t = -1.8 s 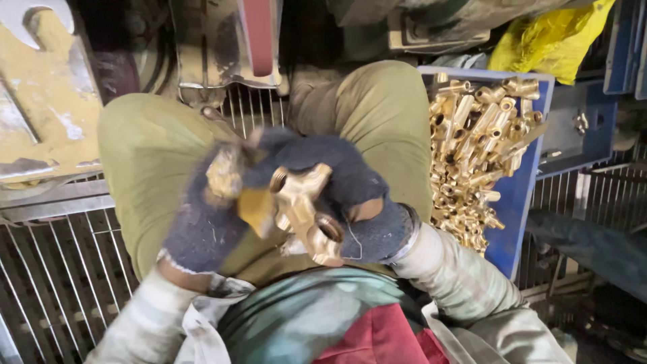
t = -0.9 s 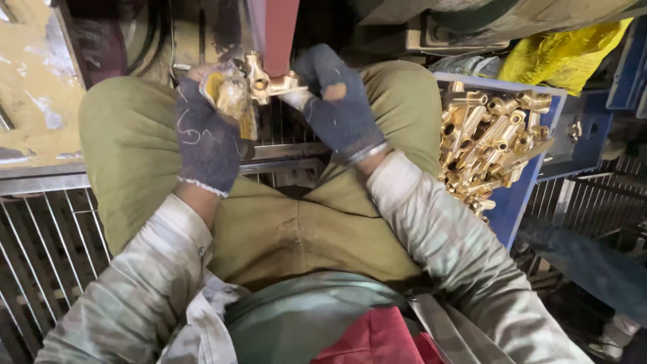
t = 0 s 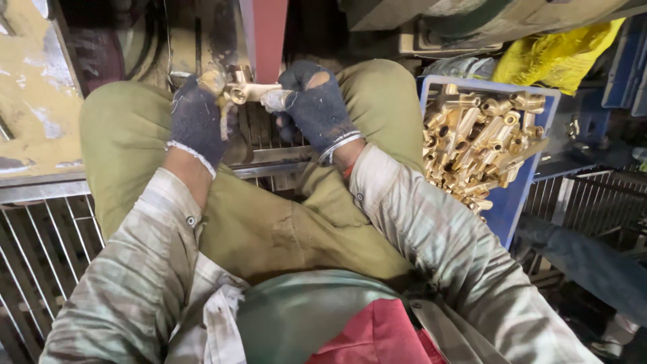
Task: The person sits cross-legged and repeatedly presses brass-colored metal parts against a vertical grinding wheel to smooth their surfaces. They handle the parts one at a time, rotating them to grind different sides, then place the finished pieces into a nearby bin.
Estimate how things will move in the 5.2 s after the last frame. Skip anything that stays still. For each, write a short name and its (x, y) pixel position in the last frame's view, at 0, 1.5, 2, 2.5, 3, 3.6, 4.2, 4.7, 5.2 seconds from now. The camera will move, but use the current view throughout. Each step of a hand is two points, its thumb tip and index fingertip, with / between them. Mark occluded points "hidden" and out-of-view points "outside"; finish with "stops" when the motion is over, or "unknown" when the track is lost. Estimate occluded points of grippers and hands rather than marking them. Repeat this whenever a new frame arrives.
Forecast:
brass pipe fitting: (246, 92) (255, 90) (259, 93) (260, 112) (257, 93) (254, 91) (359, 186) (384, 242) hidden
left hand: (230, 100)/(226, 83) (220, 113)/(215, 86) (221, 97)/(222, 93) (229, 126)/(223, 108) (212, 110)/(211, 102) (215, 105)/(216, 91) (281, 220)/(292, 199) (252, 199)/(263, 164) outside
right hand: (264, 93)/(276, 94) (286, 80)/(283, 82) (284, 71)/(280, 88) (295, 114)/(294, 100) (285, 79)/(283, 87) (280, 78)/(277, 84) (390, 174)/(351, 150) (408, 277)/(373, 212) (448, 225)/(459, 200)

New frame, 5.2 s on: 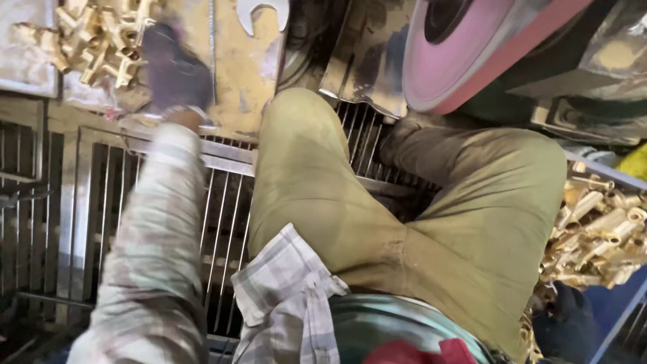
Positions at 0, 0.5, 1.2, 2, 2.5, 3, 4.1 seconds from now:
brass pipe fitting: hidden hidden (440, 226) (453, 167) (418, 141) (410, 134) (439, 199)
left hand: (180, 39)/(158, 7) outside (347, 160)/(371, 150) (433, 166)/(445, 137) (379, 146)/(387, 140) (388, 153)/(397, 135) (440, 209)/(424, 177)
right hand: (535, 300)/(553, 278) (533, 283)/(559, 274) (419, 260)/(423, 200) (431, 197)/(474, 142) (413, 164)/(432, 118) (417, 141)/(421, 116) (435, 232)/(467, 184)

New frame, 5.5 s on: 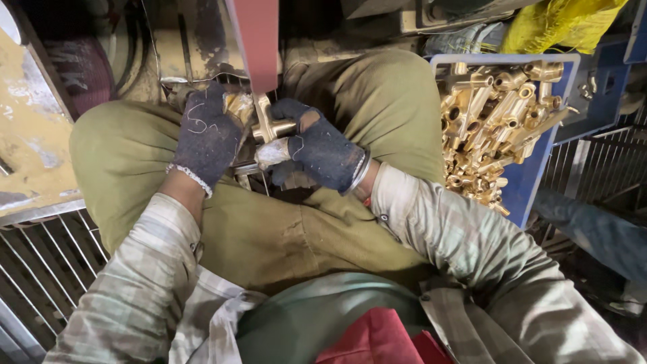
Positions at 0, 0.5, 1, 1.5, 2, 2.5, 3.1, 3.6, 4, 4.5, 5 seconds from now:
brass pipe fitting: (269, 124) (257, 110) (306, 241) (304, 219) (291, 122) (275, 98) (245, 95) (310, 191) (288, 180) (296, 171) (287, 127)
left hand: (242, 119)/(239, 105) (243, 119)/(236, 115) (245, 237)/(249, 190) (256, 223)/(245, 187) (260, 146)/(231, 119) (219, 116)/(208, 94) (233, 126)/(233, 105) (245, 200)/(243, 168) (257, 150)/(253, 127) (269, 184)/(252, 145) (258, 145)/(246, 115)
right hand: (264, 152)/(259, 121) (252, 111)/(251, 114) (304, 286)/(293, 222) (317, 263)/(313, 185) (301, 146)/(308, 87) (276, 122)/(269, 61) (253, 99)/(266, 98) (330, 232)/(328, 139) (312, 241)/(301, 149) (318, 198)/(319, 137) (304, 139)/(313, 96)

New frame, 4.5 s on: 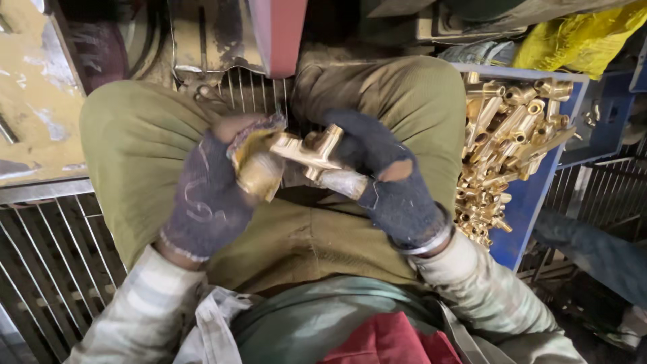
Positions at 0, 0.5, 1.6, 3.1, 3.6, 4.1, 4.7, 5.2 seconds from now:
brass pipe fitting: (308, 154) (304, 108) (278, 85) (279, 89) (276, 83) (272, 84) (336, 206) (308, 222)
left hand: (280, 165)/(268, 121) (273, 126)/(265, 90) (249, 98)/(242, 82) (259, 100)/(237, 86) (250, 95)/(237, 80) (231, 109)/(234, 94) (308, 256)/(294, 208) (248, 205)/(254, 177)
right hand: (329, 183)/(334, 123) (320, 122)/(332, 79) (306, 62)/(303, 82) (306, 83)/(294, 66) (302, 74)/(291, 67) (304, 78)/(292, 70) (334, 235)/(340, 151) (318, 249)/(324, 174)

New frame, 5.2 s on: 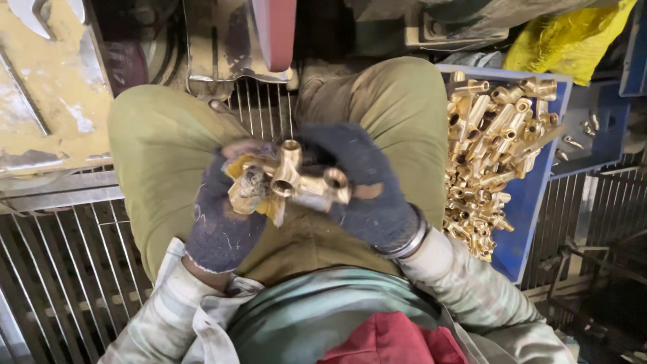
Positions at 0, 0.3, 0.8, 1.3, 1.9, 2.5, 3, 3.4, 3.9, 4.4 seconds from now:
brass pipe fitting: (303, 181) (285, 128) (268, 77) (262, 83) (263, 91) (268, 73) (268, 78) (267, 79) stops
left hand: (251, 170)/(257, 150) (252, 151)/(241, 110) (231, 90)/(236, 76) (240, 105)/(238, 92) (236, 112)/(234, 93) (248, 107)/(234, 65) (228, 101)/(230, 86) (229, 95)/(227, 82) (230, 93)/(235, 75) (241, 104)/(227, 94)
right hand: (311, 195)/(315, 128) (326, 126)/(332, 98) (283, 83)/(296, 69) (282, 81)/(289, 77) (288, 96)/(289, 91) (295, 82)/(304, 56) (289, 83)/(295, 71) (281, 75)/(284, 70) (287, 82)/(293, 70) (283, 83)/(291, 77)

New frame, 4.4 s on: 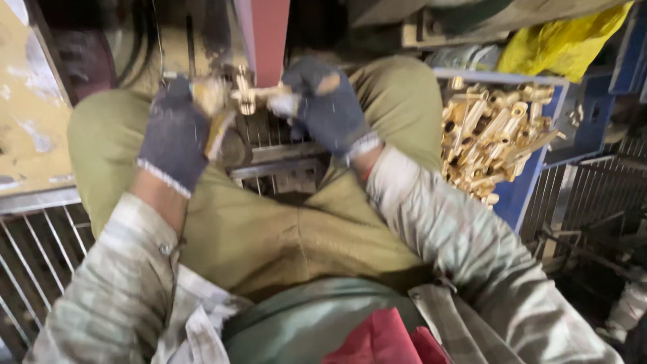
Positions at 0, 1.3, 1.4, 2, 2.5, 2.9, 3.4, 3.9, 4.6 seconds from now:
brass pipe fitting: (253, 93) (469, 191) (478, 196) hidden hidden hidden hidden hidden hidden
brass pipe fitting: hidden hidden hidden hidden (298, 188) (303, 191) (291, 192) (279, 131) (267, 117)
left hand: (228, 117)/(212, 105) (45, 153)/(22, 111) outside outside (227, 242)/(224, 215) (277, 204)/(281, 181) (277, 182)/(279, 150) (247, 139)/(250, 122) (258, 129)/(259, 109)
right hand: (276, 102)/(285, 95) (461, 201)/(474, 172) (460, 203)/(476, 179) (452, 212)/(468, 176) (284, 237)/(289, 145) (300, 224)/(299, 165) (290, 213)/(294, 146) (283, 162)/(284, 101) (271, 126)/(266, 88)

